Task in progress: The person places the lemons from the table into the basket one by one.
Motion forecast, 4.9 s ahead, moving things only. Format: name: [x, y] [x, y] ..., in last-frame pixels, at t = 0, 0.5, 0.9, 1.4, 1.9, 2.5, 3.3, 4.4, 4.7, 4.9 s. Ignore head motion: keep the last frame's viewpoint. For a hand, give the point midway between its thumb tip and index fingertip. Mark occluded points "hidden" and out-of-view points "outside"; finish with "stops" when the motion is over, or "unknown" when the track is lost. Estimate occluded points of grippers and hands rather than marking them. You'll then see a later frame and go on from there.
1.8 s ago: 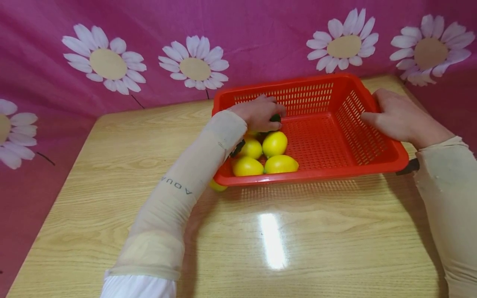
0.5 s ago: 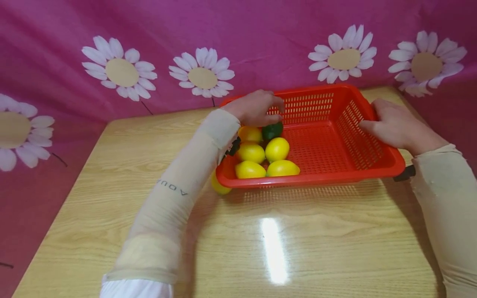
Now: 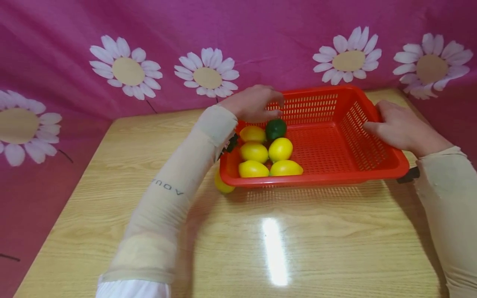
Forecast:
left hand: [283, 114] [274, 110] [268, 112] [258, 114] [248, 114] [235, 114] [216, 124] [221, 147] [224, 151] [226, 153]

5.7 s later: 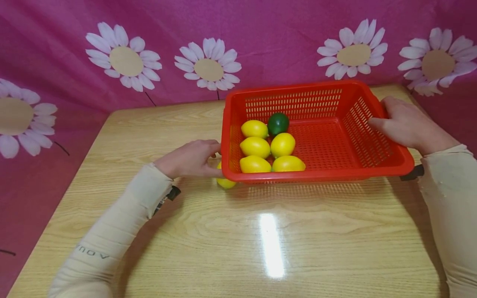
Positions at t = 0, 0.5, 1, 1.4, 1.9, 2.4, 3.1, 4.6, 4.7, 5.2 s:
yellow lemon: [227, 176] [227, 176] [226, 174] [226, 170] [219, 162] [212, 153] [206, 140] [222, 123] [224, 121] [235, 118]
left hand: [235, 164] [240, 169] [240, 174] [240, 173] [233, 164] [225, 157] [221, 144] [237, 129] [239, 128] [249, 125]

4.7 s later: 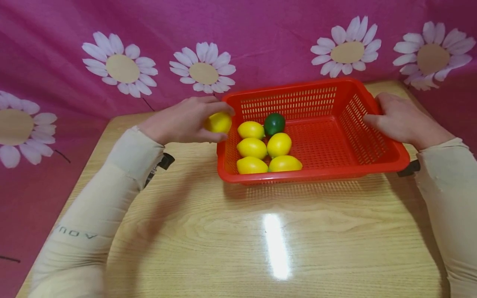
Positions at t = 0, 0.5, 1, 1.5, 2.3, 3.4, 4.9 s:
yellow lemon: [218, 123] [229, 120] [240, 118] [250, 118] [269, 121] [294, 128] [320, 145]
left hand: [233, 130] [244, 127] [254, 126] [265, 126] [283, 129] [307, 135] [332, 152]

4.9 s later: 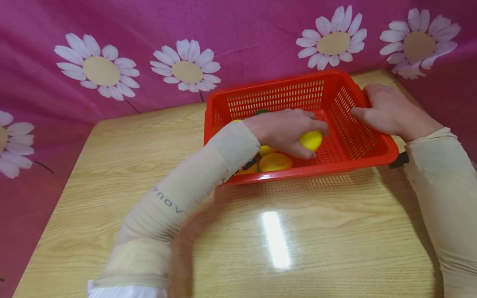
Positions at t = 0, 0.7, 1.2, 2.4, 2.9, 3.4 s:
yellow lemon: [310, 140] [313, 143] [313, 148] [310, 153] [310, 157] [308, 157]
left hand: [320, 148] [322, 151] [321, 155] [317, 158] [318, 161] unknown

